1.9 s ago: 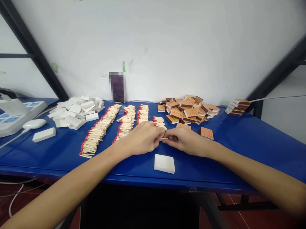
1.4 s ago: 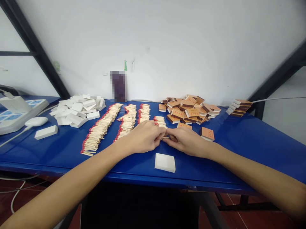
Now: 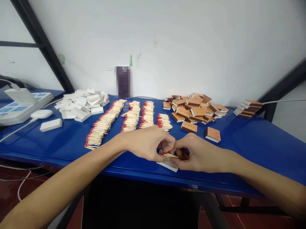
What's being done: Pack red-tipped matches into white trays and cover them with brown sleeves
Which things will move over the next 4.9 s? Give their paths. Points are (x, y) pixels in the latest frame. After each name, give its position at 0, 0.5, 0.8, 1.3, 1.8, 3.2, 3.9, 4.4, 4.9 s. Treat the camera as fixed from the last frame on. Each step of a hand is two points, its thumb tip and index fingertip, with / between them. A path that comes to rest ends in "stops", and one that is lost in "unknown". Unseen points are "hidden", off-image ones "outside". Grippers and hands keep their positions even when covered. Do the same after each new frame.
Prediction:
white matchbox tray: (169, 165) (169, 157) (166, 150) (166, 150) (166, 150) (165, 147) (167, 139) (167, 151) (168, 151)
bunch of red-tipped matches: (170, 155) (167, 151) (165, 151) (166, 151) (166, 151) (165, 148) (166, 140) (167, 153) (167, 153)
single red-tipped match: hidden hidden (165, 138) (165, 137) (167, 131) hidden hidden hidden hidden
left hand: (164, 158)/(162, 155) (163, 152)/(165, 153) (157, 132)/(161, 134) (161, 131)/(159, 134) (166, 131)/(160, 135) (155, 157)/(146, 168) (153, 174)/(154, 172) (153, 175)/(154, 171) (153, 174)/(155, 169)
right hand: (170, 162)/(180, 164) (171, 153)/(181, 160) (171, 149)/(174, 155) (170, 139)/(168, 141) (171, 137)/(172, 139) (170, 151)/(172, 147) (171, 144)/(169, 140) (171, 158)/(171, 150) (171, 133)/(165, 132)

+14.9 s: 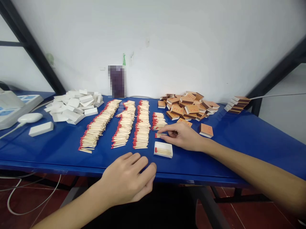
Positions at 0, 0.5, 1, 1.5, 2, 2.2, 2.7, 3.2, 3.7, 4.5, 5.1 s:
right hand: (161, 137)/(158, 137) (159, 138)/(159, 138) (159, 136)/(158, 138) (160, 135)/(159, 137) (159, 137)/(159, 138) (159, 137)/(159, 138) (160, 135)/(159, 139) (162, 132)/(159, 134) (164, 131)/(158, 131) stops

